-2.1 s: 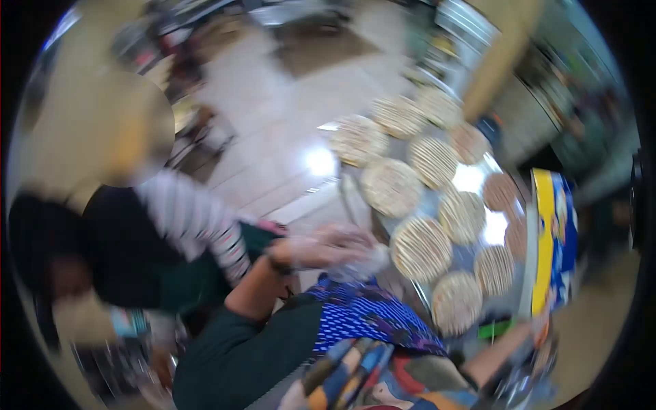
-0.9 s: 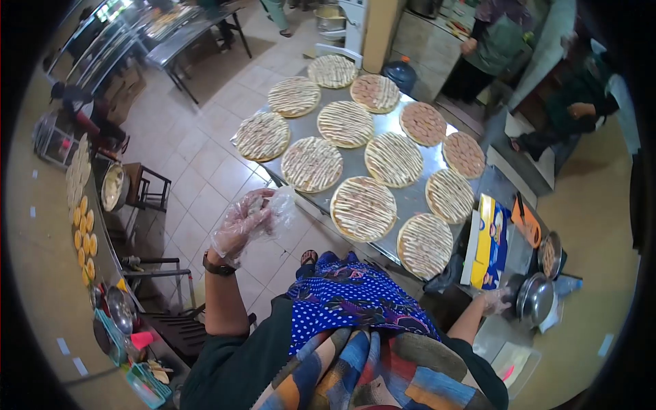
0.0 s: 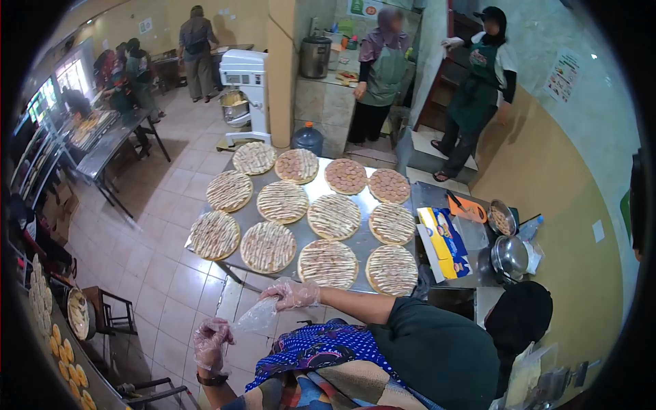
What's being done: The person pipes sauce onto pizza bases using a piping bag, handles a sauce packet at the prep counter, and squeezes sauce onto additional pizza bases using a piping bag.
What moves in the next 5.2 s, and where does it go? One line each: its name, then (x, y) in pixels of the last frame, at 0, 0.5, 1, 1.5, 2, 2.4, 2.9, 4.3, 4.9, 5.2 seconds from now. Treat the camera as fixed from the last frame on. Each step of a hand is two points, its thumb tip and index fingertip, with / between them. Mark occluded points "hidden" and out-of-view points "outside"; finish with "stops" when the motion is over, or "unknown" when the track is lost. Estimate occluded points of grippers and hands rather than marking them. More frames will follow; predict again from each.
clear plastic piping bag: (257, 317) (179, 353) (158, 386) hidden hidden outside outside outside stops
left hand: (226, 328)/(222, 327) (170, 358)/(168, 361) outside unknown
right hand: (277, 311)/(261, 302) (180, 355)/(175, 353) (137, 367)/(138, 368) unknown

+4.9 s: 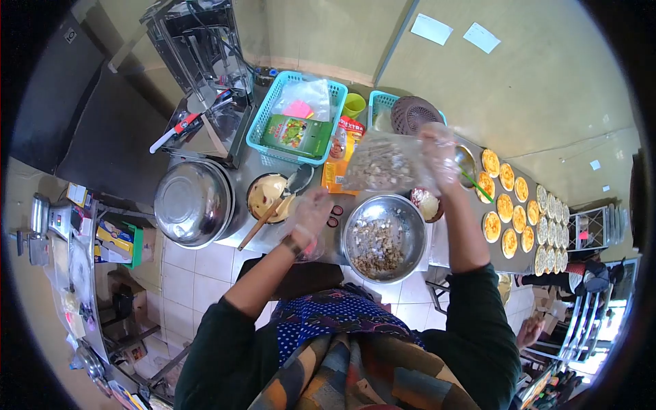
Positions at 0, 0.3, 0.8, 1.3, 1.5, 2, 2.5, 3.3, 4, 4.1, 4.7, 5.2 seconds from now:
clear bag of chopped topping: (387, 163) (446, 193) (467, 212) (471, 204) (487, 208) (437, 288) hidden hidden hidden hidden hidden hidden
yellow and red mayonnaise pouch: (342, 154) (342, 154) (351, 159) (354, 159) (360, 163) (344, 204) (206, 272) hidden hidden hidden hidden (235, 389)
left hand: (330, 200)/(325, 192) (348, 189)/(345, 182) (337, 172)/(334, 176) (340, 168)/(339, 166) (333, 176)/(333, 171) (286, 215)/(287, 205) (184, 275)/(194, 262) unknown
right hand: (426, 139)/(421, 135) (501, 175)/(501, 177) (511, 184)/(512, 190) (498, 160)/(498, 159) (488, 169)/(487, 165) (381, 212)/(399, 166) (214, 357)/(242, 284) unknown

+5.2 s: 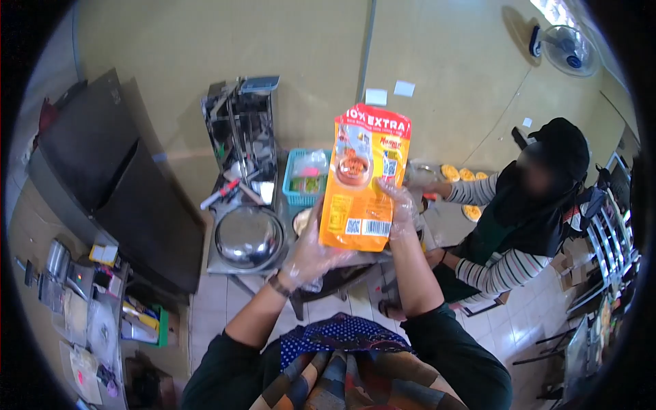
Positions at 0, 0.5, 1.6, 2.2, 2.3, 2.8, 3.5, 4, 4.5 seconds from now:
yellow and red mayonnaise pouch: (365, 178) (363, 186) (364, 231) (364, 242) (363, 241) (363, 244) (360, 241) stops
left hand: (348, 240)/(343, 209) (338, 230)/(337, 226) (359, 252)/(357, 239) (371, 245)/(376, 248) (366, 238)/(374, 244) (353, 230)/(367, 237) (351, 230)/(360, 231) (353, 232)/(358, 231) (344, 230)/(351, 237)
right hand: (381, 180)/(372, 172) (346, 238)/(352, 214) (361, 247)/(371, 231) (360, 215)/(371, 217) (356, 211)/(366, 215) (348, 225)/(361, 230) (343, 222)/(350, 227) (344, 224)/(349, 229) (344, 227)/(346, 229)

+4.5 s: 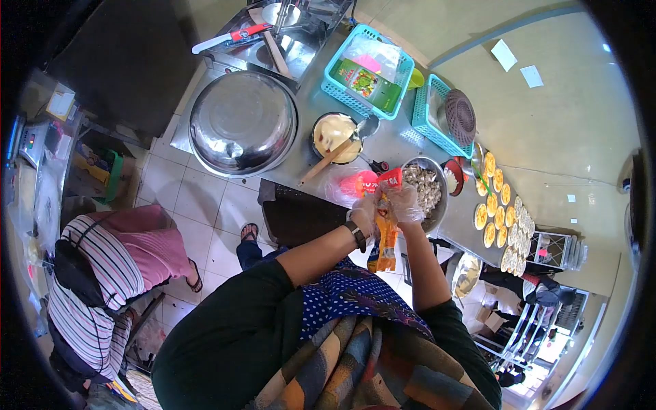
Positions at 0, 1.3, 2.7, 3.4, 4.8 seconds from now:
yellow and red mayonnaise pouch: (386, 215) (401, 214) hidden (524, 81) (507, 150)
left hand: (380, 183)/(383, 199) (374, 253)/(372, 236) outside (378, 272)/(391, 219) (365, 232)/(367, 236)
right hand: (385, 186)/(385, 189) (435, 195)/(430, 189) unknown

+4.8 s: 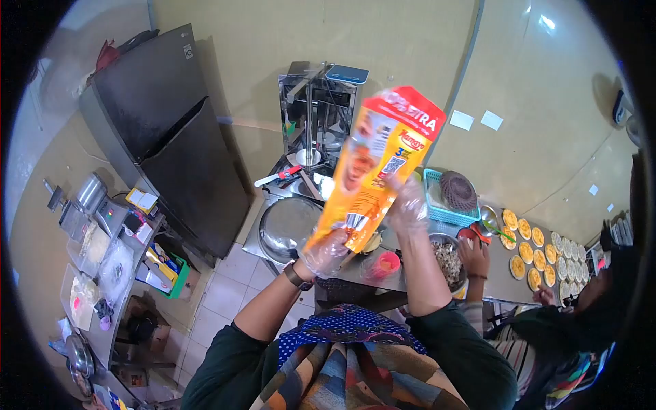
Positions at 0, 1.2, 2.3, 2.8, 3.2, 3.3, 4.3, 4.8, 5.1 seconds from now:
yellow and red mayonnaise pouch: (377, 169) (395, 210) (401, 221) (420, 229) (426, 244) (426, 256) (411, 279) (404, 288) (401, 290)
left hand: (345, 231)/(348, 235) (366, 258)/(368, 249) (393, 230)/(389, 227) (407, 239)/(402, 221) (403, 250)/(405, 243) (404, 255)/(403, 250) (401, 274)/(404, 265) (404, 280)/(404, 273) (400, 284)/(397, 279)
right hand: (378, 187)/(378, 170) (400, 234)/(408, 212) (407, 234)/(412, 233) (427, 237)/(432, 230) (439, 254)/(437, 248) (440, 258)/(439, 252) (434, 269)/(437, 257) (411, 279)/(414, 271) (424, 269)/(421, 252)

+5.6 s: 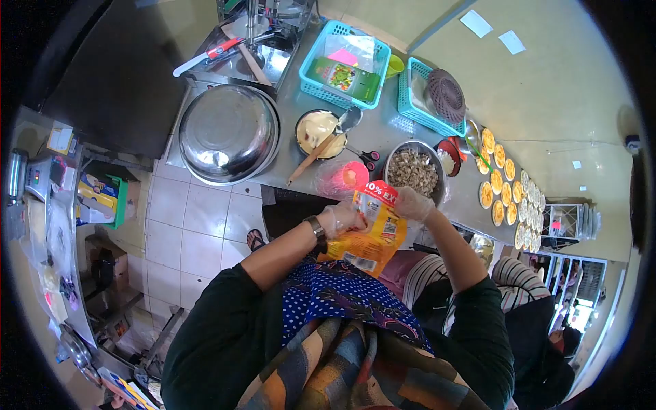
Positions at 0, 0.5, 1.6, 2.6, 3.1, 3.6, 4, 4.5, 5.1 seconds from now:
yellow and red mayonnaise pouch: (369, 230) (378, 223) (372, 218) (374, 213) (374, 213) (386, 211) (436, 144) (389, 146) (389, 146)
left hand: (370, 221)/(372, 216) (376, 206)/(378, 210) (365, 201)/(371, 204) (373, 205)/(376, 200) (369, 198)/(373, 203) (374, 204)/(375, 204) (343, 186)/(344, 184) (321, 183)/(327, 189) (338, 213)/(323, 191)
right hand: (393, 206)/(388, 199) (396, 195)/(397, 191) (388, 197)/(379, 190) (381, 208)/(377, 197) (367, 189)/(371, 182) (380, 188)/(377, 179) (458, 138)/(457, 138) (366, 191)/(361, 185) (387, 189)/(391, 175)

